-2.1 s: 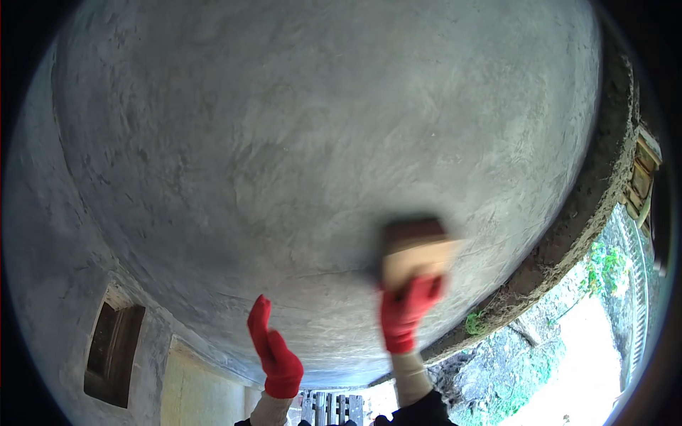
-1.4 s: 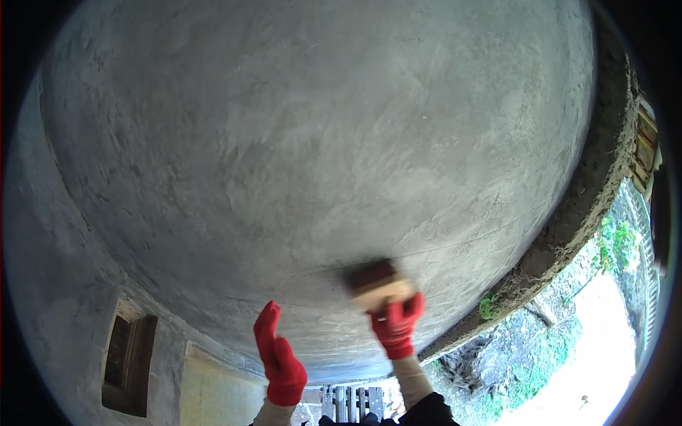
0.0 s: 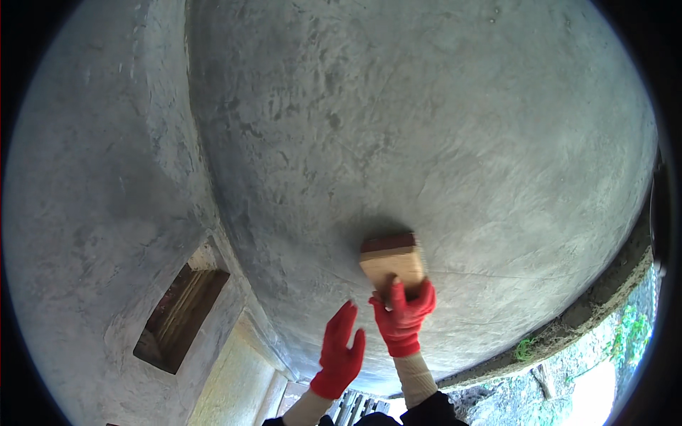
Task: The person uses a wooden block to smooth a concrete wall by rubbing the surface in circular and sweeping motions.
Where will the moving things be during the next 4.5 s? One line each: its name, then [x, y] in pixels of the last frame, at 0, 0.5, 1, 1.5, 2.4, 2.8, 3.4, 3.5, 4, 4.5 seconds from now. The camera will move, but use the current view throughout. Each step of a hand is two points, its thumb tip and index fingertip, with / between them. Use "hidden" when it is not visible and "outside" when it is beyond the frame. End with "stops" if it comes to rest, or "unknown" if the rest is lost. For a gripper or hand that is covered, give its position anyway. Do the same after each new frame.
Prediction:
wooden smoothing block: [392, 266] [386, 265] [413, 285] [415, 284] [443, 291] [435, 276] [420, 266] [367, 247] [284, 242] [258, 209]
left hand: [360, 330]/[353, 305] [417, 286]/[361, 273] [407, 298]/[379, 288] [417, 299]/[387, 289] [437, 304]/[430, 289] [435, 293]/[427, 280] [424, 286]/[411, 268] [405, 268]/[382, 251] [318, 247]/[271, 241] [303, 220]/[251, 211]
right hand: [384, 293]/[408, 275] [431, 295]/[424, 277] [506, 175]/[495, 147] [449, 124]/[434, 106] [438, 118]/[430, 100] [444, 116]/[433, 98] [445, 119]/[434, 103] [443, 121]/[431, 105] [449, 118]/[434, 105] [456, 116]/[436, 102]

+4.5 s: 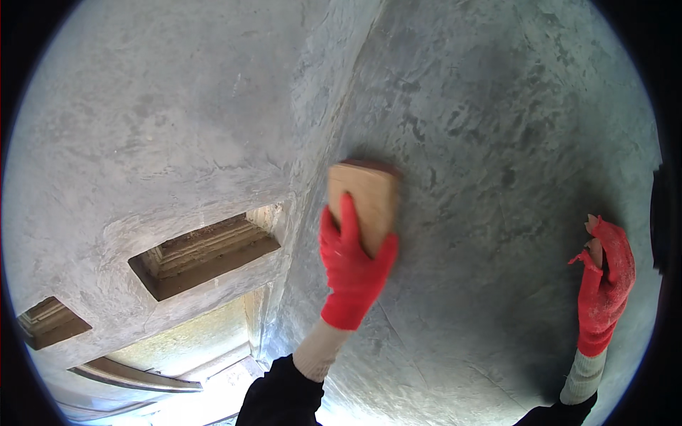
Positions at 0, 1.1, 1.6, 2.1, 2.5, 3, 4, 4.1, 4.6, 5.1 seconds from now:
wooden smoothing block: [364, 207] [379, 312] [326, 278] [318, 285] [346, 299] [447, 377] [528, 405] [484, 422] [494, 422] [520, 415]
left hand: [399, 246]/[357, 204] [371, 322]/[368, 301] [348, 308]/[319, 282] [348, 311]/[309, 285] [371, 326]/[335, 298] [425, 410]/[440, 384] [454, 337]/[469, 317] stops
right hand: [597, 243]/[592, 220] [619, 264]/[623, 231] unknown

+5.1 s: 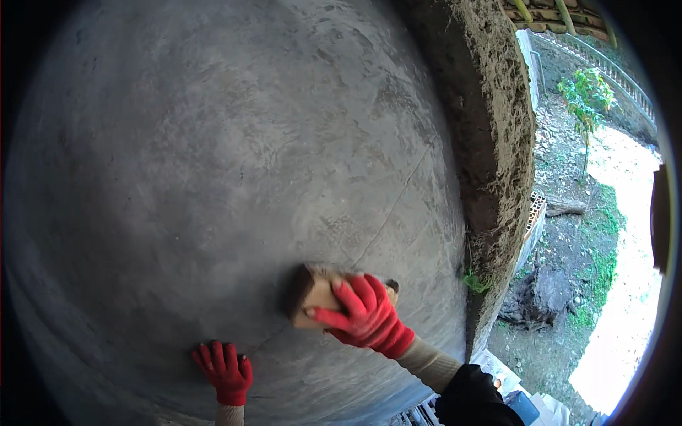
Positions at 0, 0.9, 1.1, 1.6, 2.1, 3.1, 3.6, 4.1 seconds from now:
wooden smoothing block: [334, 298] [424, 185] [330, 284] [337, 210] [353, 189] [236, 308] [198, 349] [185, 365]
left hand: [242, 355]/[225, 343] [249, 355]/[236, 344] [250, 355]/[239, 345] [253, 353]/[244, 344] [256, 354]/[246, 344] outside outside outside
right hand: [336, 310]/[319, 295] [394, 204]/[437, 155] [342, 304]/[335, 279] [332, 253]/[342, 202] [338, 216]/[362, 166] [248, 334]/[220, 314] [221, 369]/[187, 359] [205, 383]/[173, 377]

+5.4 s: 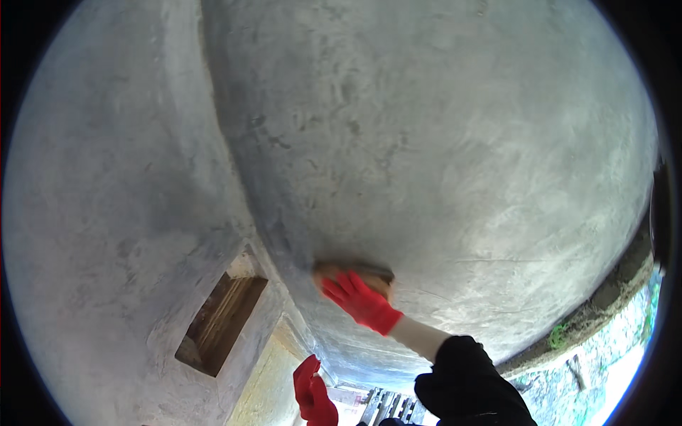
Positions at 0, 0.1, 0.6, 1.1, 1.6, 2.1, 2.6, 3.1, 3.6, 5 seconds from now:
wooden smoothing block: [352, 281] [400, 295] [472, 298] [586, 263] [609, 248] [614, 238] [614, 241] [619, 237] [600, 256] [529, 302]
left hand: [310, 378]/[310, 361] [305, 378]/[305, 362] [400, 342]/[403, 321] [440, 308]/[437, 283] [450, 268]/[441, 243] [447, 268]/[439, 242] [448, 268]/[437, 243] [446, 268]/[435, 244] [451, 271]/[437, 248] [454, 306]/[454, 293]
right hand: [351, 297]/[330, 280] [391, 311]/[376, 295] [466, 307]/[467, 299] [570, 268]/[599, 262] [594, 255]/[620, 248] [599, 247]/[625, 238] [599, 243]/[626, 234] [604, 240]/[629, 229] [586, 256]/[613, 246] [506, 310]/[537, 302]

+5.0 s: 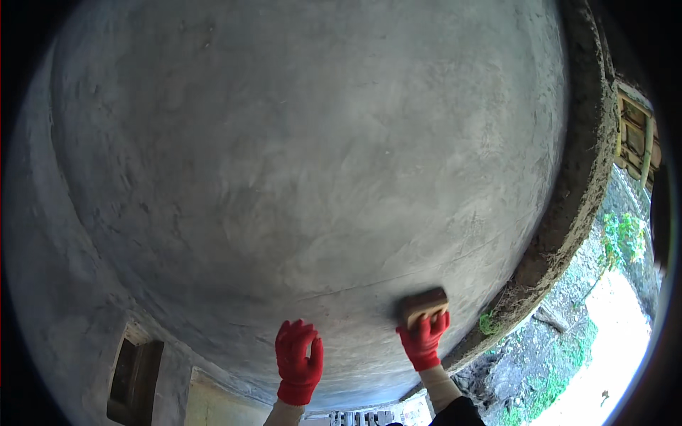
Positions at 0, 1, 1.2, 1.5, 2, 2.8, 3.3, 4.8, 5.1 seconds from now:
wooden smoothing block: [424, 309] [367, 291] [330, 303] [321, 287] [279, 283] [230, 286] [185, 253] [163, 297] [179, 322]
left hand: [322, 340]/[313, 330] [301, 374]/[297, 371] [288, 379]/[283, 375] [298, 378]/[287, 369] [295, 315]/[271, 300] [263, 295]/[212, 290] [218, 263]/[165, 251] [191, 300]/[151, 295] [205, 323]/[169, 324]
right hand: [401, 322]/[430, 309] [347, 310]/[371, 289] [322, 325]/[320, 309] [299, 309]/[307, 286] [270, 311]/[264, 281] [330, 235]/[320, 217] [334, 236]/[325, 219] [343, 234]/[329, 216] [334, 238]/[321, 220]

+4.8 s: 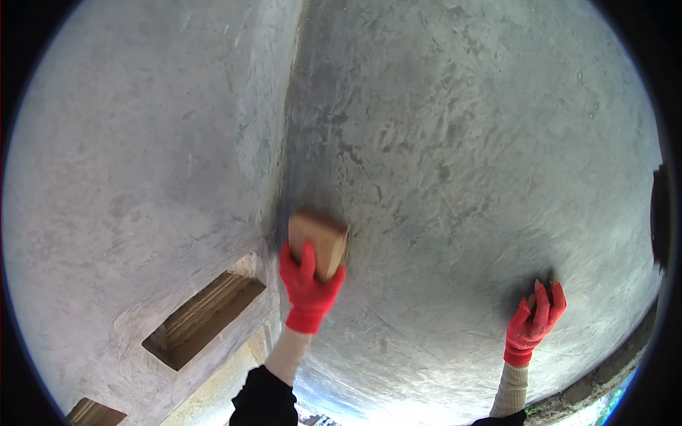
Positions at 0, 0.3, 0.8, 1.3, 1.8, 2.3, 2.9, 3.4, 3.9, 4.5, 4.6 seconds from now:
wooden smoothing block: [318, 246] [306, 277] [329, 284] [461, 340] [574, 358] [606, 338] [591, 349] [602, 345] [610, 342] [608, 345] [570, 371]
left hand: [341, 266]/[310, 238] [330, 292]/[298, 274] [355, 305]/[315, 277] [448, 373]/[457, 350] [481, 342]/[493, 320] [473, 324]/[480, 302] [473, 320]/[478, 298] [473, 324]/[477, 303] stops
right hand: [536, 297]/[540, 279] [530, 297]/[537, 279] [518, 296]/[529, 280] [436, 361]/[475, 356] [560, 353]/[587, 360] [593, 336]/[619, 338] [577, 346]/[605, 348] [590, 343]/[617, 342] [598, 339]/[623, 339] [599, 340]/[622, 341] [554, 370]/[580, 373]

